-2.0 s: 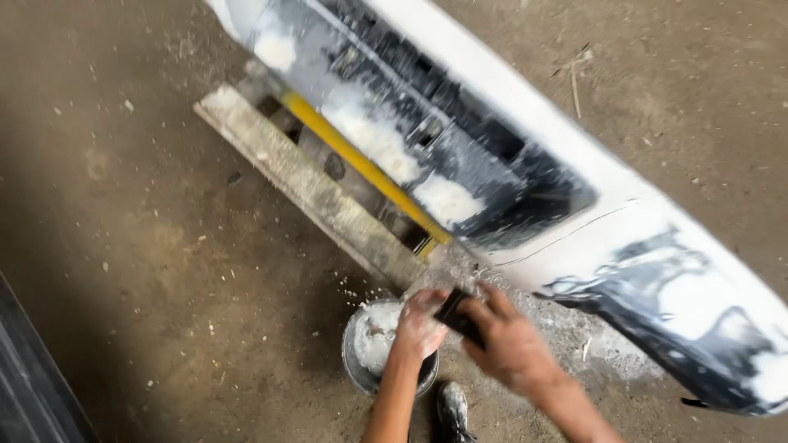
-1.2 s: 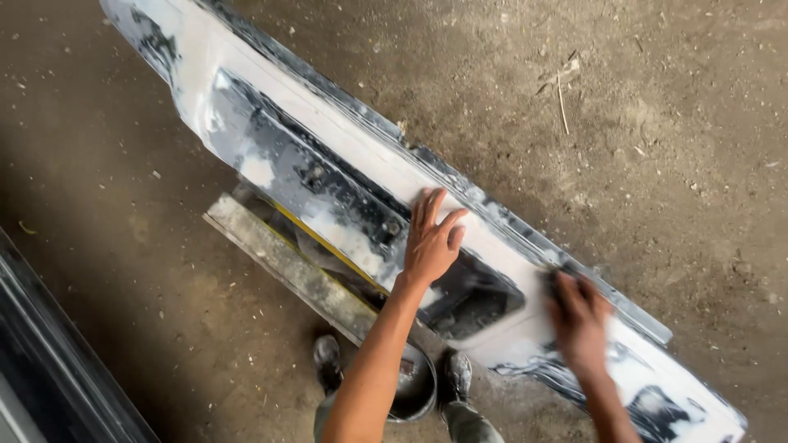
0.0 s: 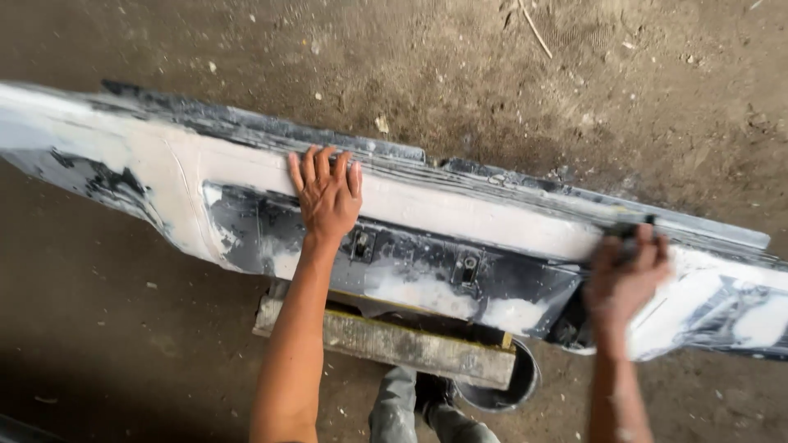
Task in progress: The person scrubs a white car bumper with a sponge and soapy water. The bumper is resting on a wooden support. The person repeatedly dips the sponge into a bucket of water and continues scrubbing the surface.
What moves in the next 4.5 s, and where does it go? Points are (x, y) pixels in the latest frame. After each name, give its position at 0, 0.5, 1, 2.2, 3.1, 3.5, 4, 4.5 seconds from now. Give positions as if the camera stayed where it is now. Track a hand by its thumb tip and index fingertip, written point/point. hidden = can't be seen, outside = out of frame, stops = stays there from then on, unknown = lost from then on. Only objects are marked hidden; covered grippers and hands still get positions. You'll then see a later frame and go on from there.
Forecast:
black rectangular sanding sponge: (630, 241) (593, 230) (518, 216) (382, 177) (424, 180) (583, 197) (576, 202) (540, 192)
left hand: (359, 166)/(348, 156) (348, 165)/(339, 158) (279, 126)/(272, 138) (303, 126)/(291, 142) (298, 131)/(291, 140) (293, 126)/(285, 141) (293, 131)/(285, 140) (287, 133)/(280, 145)
right hand: (617, 241)/(643, 233) (594, 217)/(570, 231) (524, 214)/(519, 211) (392, 200)/(388, 162) (412, 178)/(430, 173) (552, 194)/(584, 193) (528, 187)/(555, 194) (506, 185)/(534, 200)

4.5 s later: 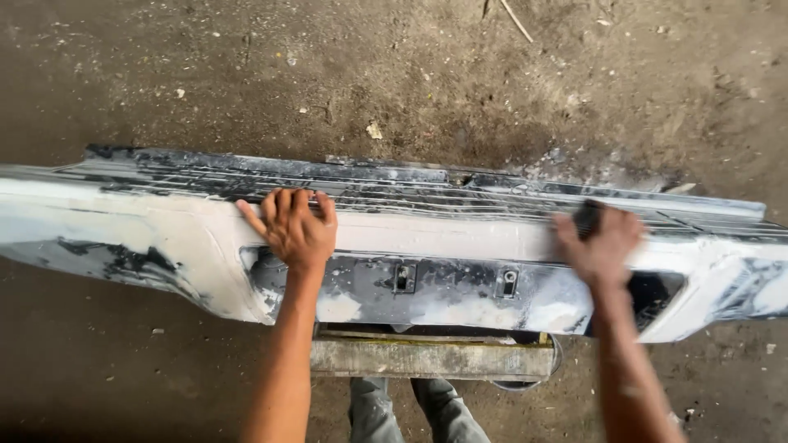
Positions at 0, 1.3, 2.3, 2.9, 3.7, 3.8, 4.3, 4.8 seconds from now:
black rectangular sanding sponge: (589, 220) (543, 208) (514, 210) (637, 224) (397, 211) (473, 213) (411, 209) (440, 200)
right hand: (553, 216)/(579, 225) (519, 217)/(534, 198) (494, 222)/(506, 202) (614, 230)/(633, 212) (393, 218)/(416, 180) (453, 230)/(471, 186) (396, 221)/(416, 181) (442, 203)/(461, 170)

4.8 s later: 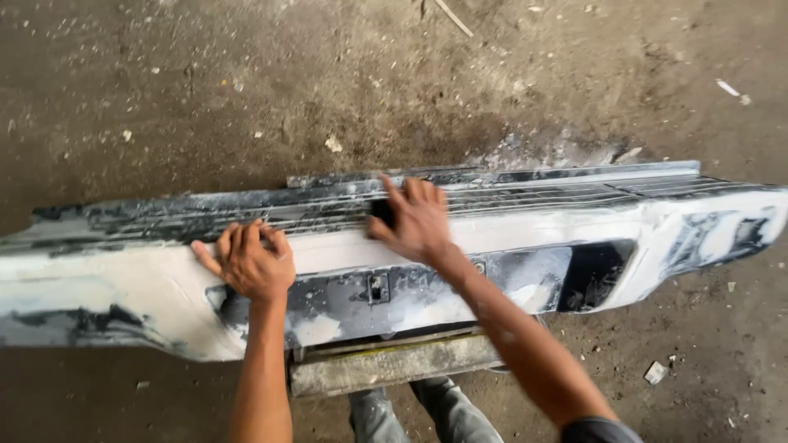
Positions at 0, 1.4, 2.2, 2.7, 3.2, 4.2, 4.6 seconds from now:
black rectangular sanding sponge: (384, 213) (381, 214) (586, 197) (567, 198) (587, 203) (555, 212) (306, 246)
left hand: (265, 224)/(265, 230) (272, 219)/(268, 220) (274, 216)/(271, 224) (269, 219)/(264, 228) (273, 219)/(267, 229) (271, 226)/(267, 234) (256, 239)/(245, 232)
right hand: (386, 216)/(401, 180) (390, 229)/(386, 201) (573, 193)/(605, 173) (553, 198)/(580, 184) (571, 202)/(601, 188) (538, 211)/(554, 195) (299, 228)/(316, 206)

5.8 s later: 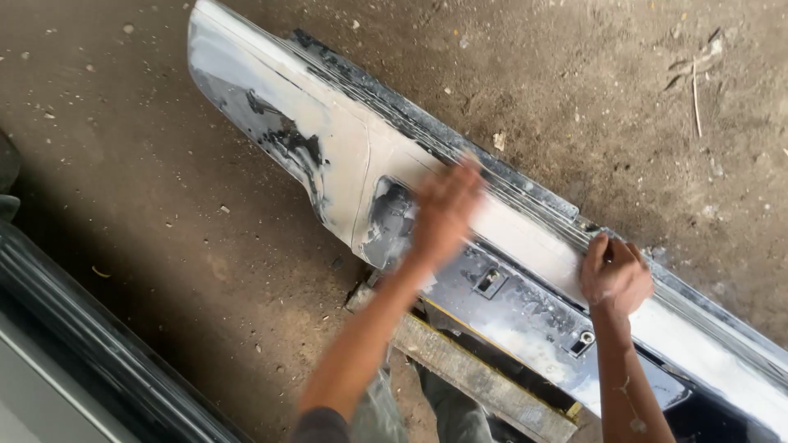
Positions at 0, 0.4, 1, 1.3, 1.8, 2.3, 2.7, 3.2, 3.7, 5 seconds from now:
black rectangular sanding sponge: (461, 176) (474, 200) (350, 112) (442, 180) (403, 139) (354, 103) (369, 126) (401, 171) (375, 145) (423, 167)
left hand: (475, 196)/(490, 172) (482, 212)/(495, 194) (378, 130)/(359, 125) (461, 188)/(472, 175) (415, 145)/(426, 122) (377, 102)/(363, 93) (390, 129)/(387, 126) (420, 176)/(400, 160) (384, 135)/(388, 145) (438, 176)/(400, 161)
right hand: (603, 234)/(601, 253) (608, 250)/(604, 266) (622, 257)/(615, 276) (631, 256)/(619, 274) (630, 251)/(623, 270) (631, 261)/(626, 276) (624, 267)/(618, 285) (635, 264)/(617, 290) (622, 248)/(615, 262) (614, 241)/(611, 251)

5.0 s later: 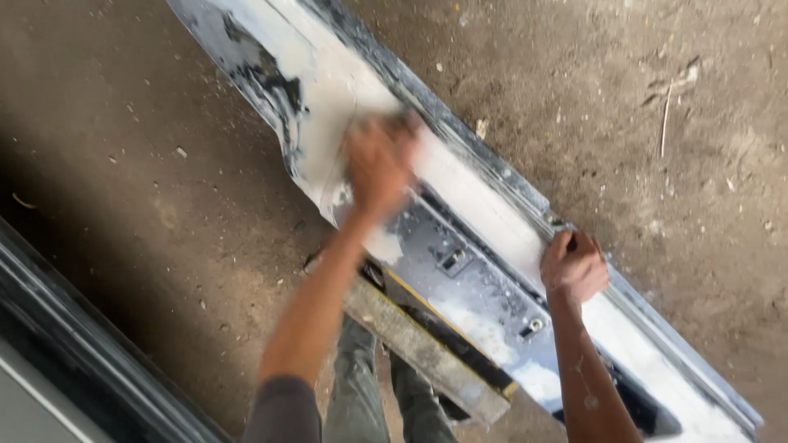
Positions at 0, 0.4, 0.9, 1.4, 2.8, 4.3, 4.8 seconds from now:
black rectangular sanding sponge: (396, 129) (431, 170) (374, 97) (376, 103) (422, 141) (400, 140) (372, 107)
left hand: (411, 142)/(374, 118) (443, 185)/(455, 167) (403, 129)/(383, 116) (402, 118)/(389, 89) (446, 156)/(434, 124) (412, 161)/(410, 132) (388, 120)/(381, 98)
right hand: (571, 235)/(566, 245) (578, 235)/(567, 250) (570, 232)/(565, 246) (573, 239)/(565, 248) (574, 232)/(562, 245) (571, 264)/(555, 246) (558, 254)/(565, 259)

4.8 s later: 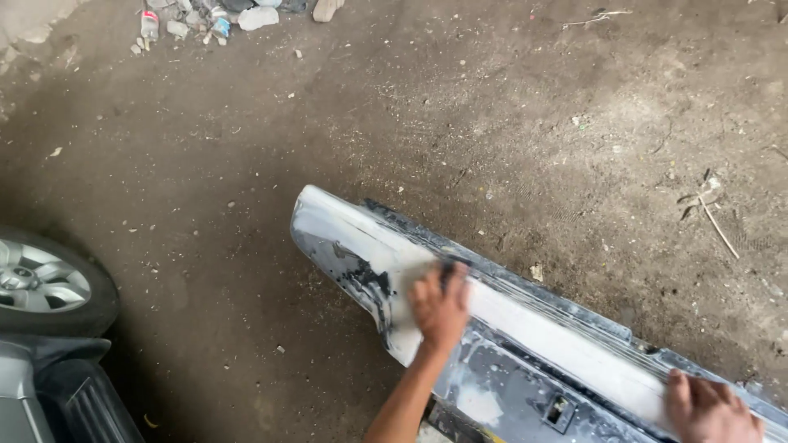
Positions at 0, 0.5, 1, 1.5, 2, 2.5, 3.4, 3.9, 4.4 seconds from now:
black rectangular sanding sponge: (452, 276) (443, 276) (477, 282) (500, 300) (600, 341) (635, 372) (550, 343) (594, 370) (545, 339)
left hand: (467, 284)/(457, 267) (477, 289)/(464, 269) (495, 285)/(480, 271) (518, 302)/(491, 295) (577, 326)/(540, 303) (624, 360)/(627, 340) (564, 359)/(555, 329) (588, 370)/(584, 347) (562, 340)/(539, 319)
right hand: (680, 382)/(691, 387) (684, 370)/(688, 376) (683, 366)/(690, 373) (679, 366)/(686, 370) (680, 362)/(687, 363) (686, 370)/(690, 376) (685, 399)/(689, 396) (694, 395)/(700, 397) (693, 381)/(695, 387)

